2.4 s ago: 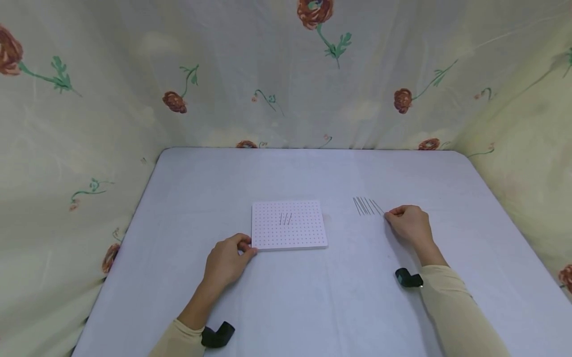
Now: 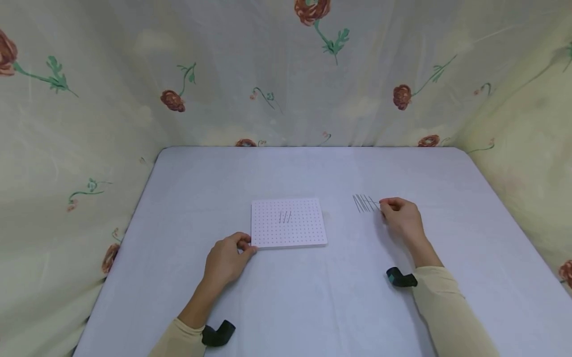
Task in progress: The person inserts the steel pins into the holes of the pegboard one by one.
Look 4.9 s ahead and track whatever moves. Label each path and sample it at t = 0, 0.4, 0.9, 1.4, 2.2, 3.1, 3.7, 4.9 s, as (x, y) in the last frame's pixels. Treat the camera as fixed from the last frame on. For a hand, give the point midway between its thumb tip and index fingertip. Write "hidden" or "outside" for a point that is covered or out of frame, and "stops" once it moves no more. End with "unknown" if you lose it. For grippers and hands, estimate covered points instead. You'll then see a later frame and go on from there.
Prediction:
thin steel pin: (373, 202) (364, 202) (336, 201) (323, 207) (305, 215) (299, 217) (295, 216) (292, 218)
right hand: (382, 202) (373, 201) (348, 203) (335, 203) (316, 206) (308, 208) (305, 207) (300, 212)

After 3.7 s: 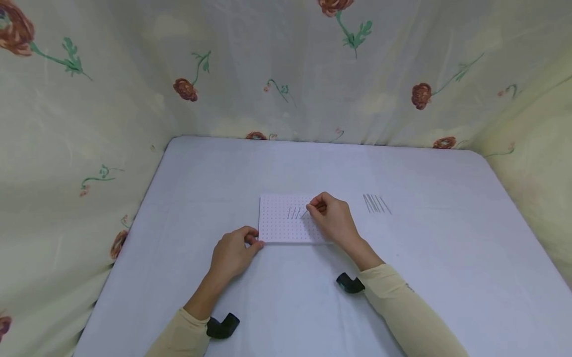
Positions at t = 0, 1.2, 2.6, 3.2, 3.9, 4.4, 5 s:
right hand: (315, 205) (309, 210) (395, 209) stops

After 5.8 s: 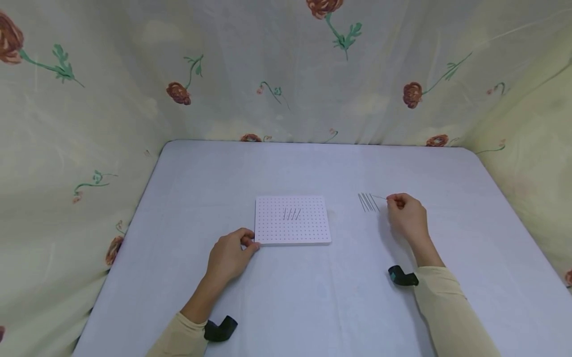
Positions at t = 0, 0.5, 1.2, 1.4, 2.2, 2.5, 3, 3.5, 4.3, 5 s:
thin steel pin: (379, 196) (369, 200) (359, 207) (358, 207) (335, 205) (323, 209) (311, 210) (304, 213) stops
right hand: (389, 198) (378, 198) (368, 198) (365, 197) (338, 195) (328, 197) (317, 200) (312, 203) (310, 204) (307, 207)

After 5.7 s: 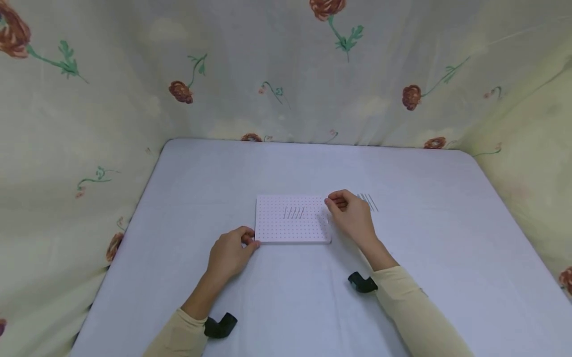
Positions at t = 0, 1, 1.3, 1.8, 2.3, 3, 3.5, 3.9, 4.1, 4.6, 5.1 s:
thin steel pin: (373, 202) (373, 202) (373, 202) (373, 202) (373, 201) (378, 201) (376, 192) (367, 195) (363, 195) (357, 194) (344, 200)
right hand: (331, 198) (381, 207) (380, 209) (381, 211) (381, 211) (383, 209) (383, 200) (377, 195) (374, 195) (368, 193) (353, 196)

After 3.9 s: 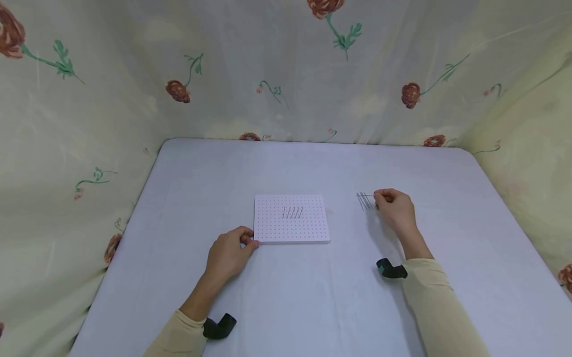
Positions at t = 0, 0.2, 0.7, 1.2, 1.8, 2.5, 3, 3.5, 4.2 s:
thin steel pin: (366, 194) (362, 194) (356, 193) (343, 199) (324, 205) (310, 210) (307, 213) stops
right hand: (376, 194) (373, 194) (367, 192) (352, 195) (335, 197) (321, 203) (317, 206) (315, 207) (310, 209)

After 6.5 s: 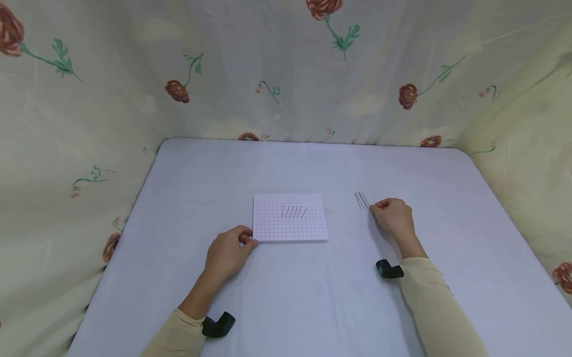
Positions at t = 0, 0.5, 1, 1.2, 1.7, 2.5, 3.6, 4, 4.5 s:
thin steel pin: (366, 200) (366, 200) (364, 199) (364, 199) (365, 199) (369, 198) (364, 197) (350, 191) (347, 201)
right hand: (375, 206) (374, 208) (371, 210) (370, 209) (372, 210) (372, 211) (369, 197) (360, 198) (356, 197)

